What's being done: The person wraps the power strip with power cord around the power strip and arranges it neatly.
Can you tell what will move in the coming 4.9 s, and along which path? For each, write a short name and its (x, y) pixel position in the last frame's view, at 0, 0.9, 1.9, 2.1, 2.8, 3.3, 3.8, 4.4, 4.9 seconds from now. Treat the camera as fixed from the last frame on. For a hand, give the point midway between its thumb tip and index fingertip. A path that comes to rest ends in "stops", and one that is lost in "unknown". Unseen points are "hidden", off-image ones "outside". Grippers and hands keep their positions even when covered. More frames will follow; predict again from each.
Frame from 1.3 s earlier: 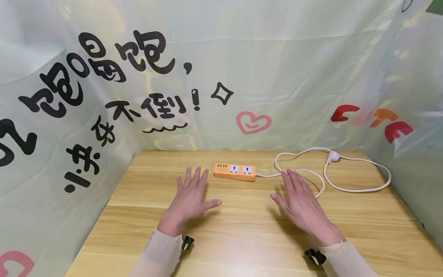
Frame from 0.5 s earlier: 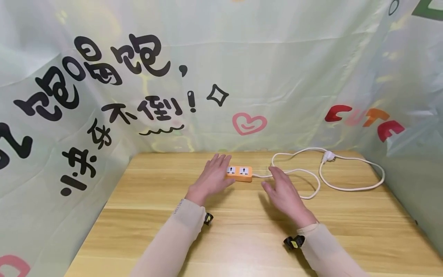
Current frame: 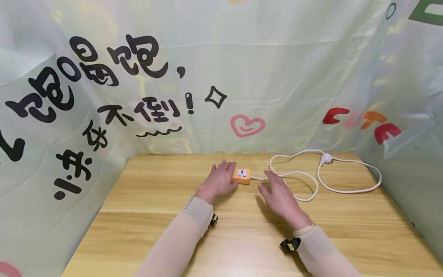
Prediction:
orange power strip with white cord: (232, 175) (233, 174) (225, 170) (218, 173) (210, 182) (211, 187) (213, 192) (204, 188) (210, 190)
left hand: (241, 173) (241, 175) (234, 171) (229, 171) (222, 181) (225, 187) (221, 189) (210, 190) (216, 190)
right hand: (267, 178) (266, 177) (268, 166) (268, 167) (265, 176) (265, 177) (267, 171) (270, 169) (272, 166)

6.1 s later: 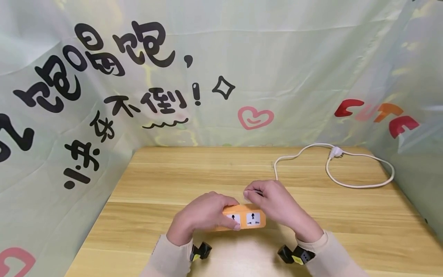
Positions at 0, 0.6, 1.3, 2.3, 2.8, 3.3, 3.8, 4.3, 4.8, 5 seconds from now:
orange power strip with white cord: (238, 219) (230, 189) (229, 183) (223, 186) (224, 194) (226, 206) (231, 223) (230, 223) (226, 202) (225, 195)
left hand: (244, 223) (238, 190) (237, 182) (230, 187) (229, 195) (231, 209) (237, 228) (235, 229) (232, 207) (228, 202)
right hand: (249, 196) (246, 186) (250, 191) (255, 200) (253, 198) (258, 195) (260, 199) (256, 199) (247, 194) (246, 196)

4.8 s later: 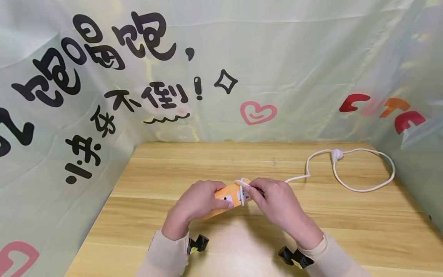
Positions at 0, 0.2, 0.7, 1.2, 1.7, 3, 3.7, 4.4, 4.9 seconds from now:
orange power strip with white cord: (228, 199) (227, 192) (225, 183) (224, 181) (221, 179) (215, 169) (218, 174) (231, 193) (241, 222)
left hand: (234, 203) (230, 198) (227, 187) (229, 185) (227, 182) (222, 173) (224, 176) (235, 199) (244, 229)
right hand: (250, 191) (248, 193) (246, 195) (249, 195) (250, 185) (264, 169) (272, 174) (268, 180) (259, 188)

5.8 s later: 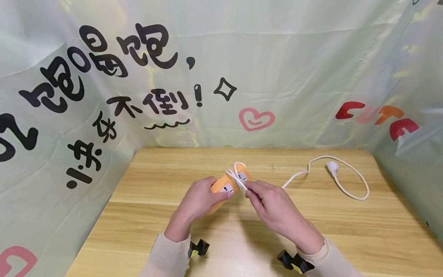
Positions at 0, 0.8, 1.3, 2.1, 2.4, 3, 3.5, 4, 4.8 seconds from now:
orange power strip with white cord: (230, 186) (223, 178) (227, 178) (219, 171) (223, 174) (225, 179) (223, 180) (237, 207) (240, 224)
left hand: (230, 195) (226, 185) (230, 185) (224, 176) (230, 183) (230, 189) (229, 192) (237, 216) (238, 234)
right hand: (248, 190) (245, 195) (253, 189) (259, 180) (260, 180) (265, 180) (267, 179) (266, 187) (258, 199)

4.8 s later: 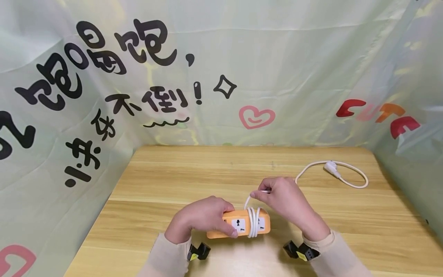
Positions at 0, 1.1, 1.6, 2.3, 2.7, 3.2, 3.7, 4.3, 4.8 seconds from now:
orange power strip with white cord: (239, 223) (231, 185) (228, 178) (224, 173) (221, 171) (221, 171) (223, 177) (228, 184) (234, 205)
left hand: (237, 233) (233, 192) (232, 185) (228, 180) (226, 178) (227, 178) (228, 183) (232, 194) (234, 215)
right hand: (258, 198) (248, 194) (252, 189) (252, 186) (257, 185) (256, 182) (261, 186) (260, 184) (261, 191)

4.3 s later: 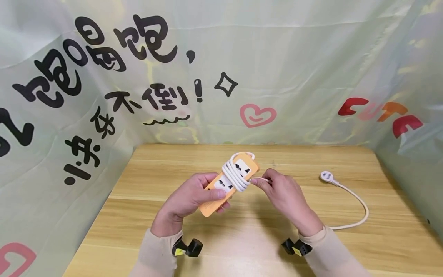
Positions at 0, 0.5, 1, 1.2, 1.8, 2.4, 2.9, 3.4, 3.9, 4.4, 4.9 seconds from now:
orange power strip with white cord: (229, 183) (235, 204) (238, 223) (239, 225) (238, 225) (235, 215) (233, 206) (232, 190) (228, 180) (227, 174) (228, 173)
left hand: (233, 193) (235, 214) (237, 232) (237, 234) (235, 233) (233, 223) (234, 213) (233, 199) (230, 186) (231, 181) (232, 180)
right hand: (261, 183) (262, 190) (260, 193) (259, 193) (256, 195) (251, 198) (250, 198) (248, 194) (251, 196) (252, 191) (253, 190)

